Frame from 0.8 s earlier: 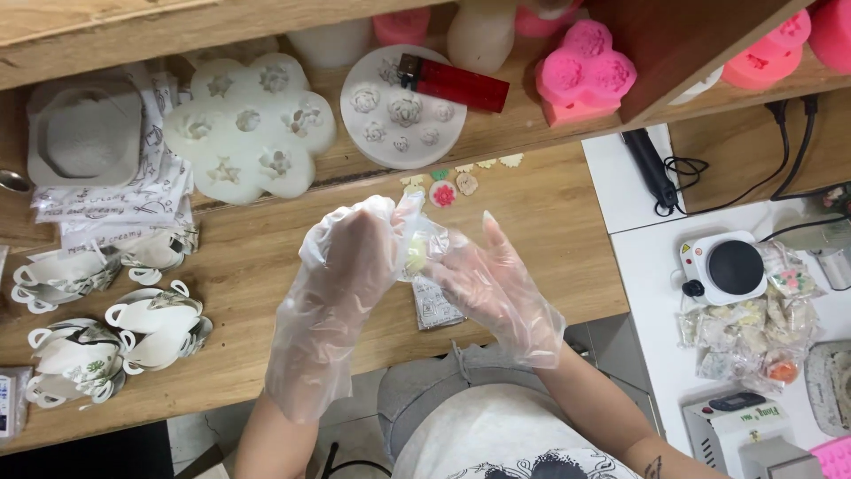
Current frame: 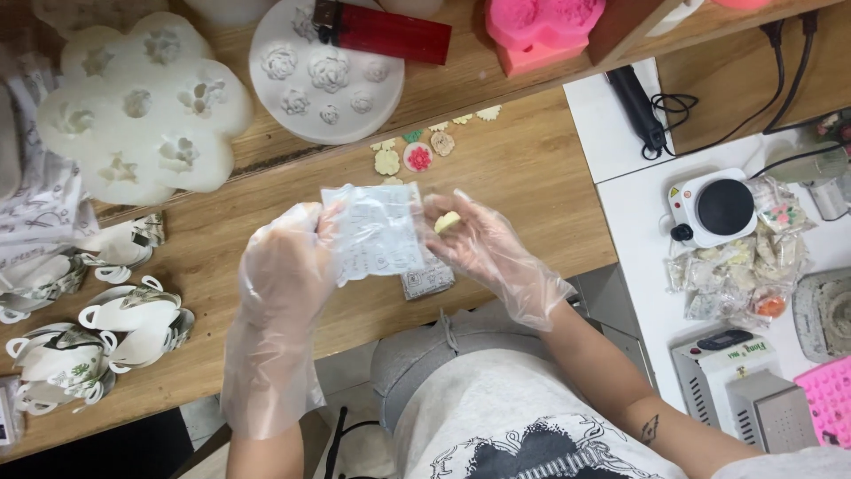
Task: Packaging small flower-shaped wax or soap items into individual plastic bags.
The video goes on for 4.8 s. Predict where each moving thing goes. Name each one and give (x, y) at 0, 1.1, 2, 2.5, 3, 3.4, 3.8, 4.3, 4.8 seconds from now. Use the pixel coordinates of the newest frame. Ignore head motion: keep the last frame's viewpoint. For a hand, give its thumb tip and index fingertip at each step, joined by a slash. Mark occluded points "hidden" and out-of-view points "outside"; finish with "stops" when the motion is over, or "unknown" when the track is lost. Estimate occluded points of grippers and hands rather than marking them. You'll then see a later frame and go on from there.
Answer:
small printed plastic bag: (376, 233) (414, 257) (426, 249) (448, 266) (459, 269) (457, 256) (448, 253) (445, 254) (448, 268)
small round yellow wax flower: (448, 222) (494, 188) stops
left hand: (337, 208)/(325, 233) (381, 263)/(394, 271) (409, 268)/(403, 267) (427, 270)/(408, 226) (436, 257)/(426, 225) (429, 261)/(424, 239) (418, 266)/(416, 248) (425, 266)/(424, 246) (424, 281)/(427, 260)
right hand: (458, 192)/(431, 203) (483, 220)/(479, 208) (459, 246)/(454, 235) (459, 243)/(454, 223) (479, 239)/(477, 215) (486, 248)/(470, 229) (480, 264)/(462, 236) (474, 255)/(459, 231) (483, 264)/(461, 252)

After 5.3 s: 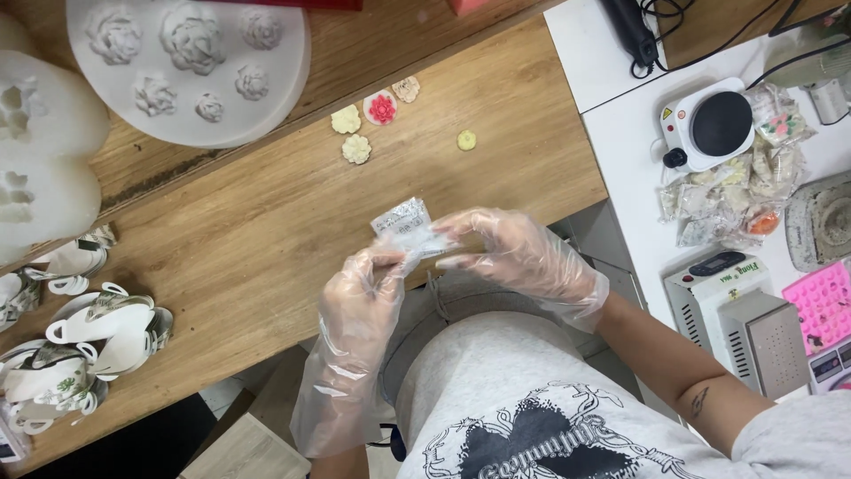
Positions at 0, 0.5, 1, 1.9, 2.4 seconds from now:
small printed plastic bag: (419, 245) (435, 290) (414, 221) (406, 218) (406, 218)
small round yellow wax flower: (467, 140) (467, 140) (467, 140) (447, 96) hidden
left hand: (402, 269)/(398, 258) (413, 284)/(403, 263) (412, 229)/(384, 197) (449, 250)/(435, 205) (442, 242)/(436, 210)
right hand: (450, 266)/(447, 239) (448, 273)/(456, 267) (414, 219)/(419, 221) (445, 111)/(450, 90) (430, 76)/(440, 54)

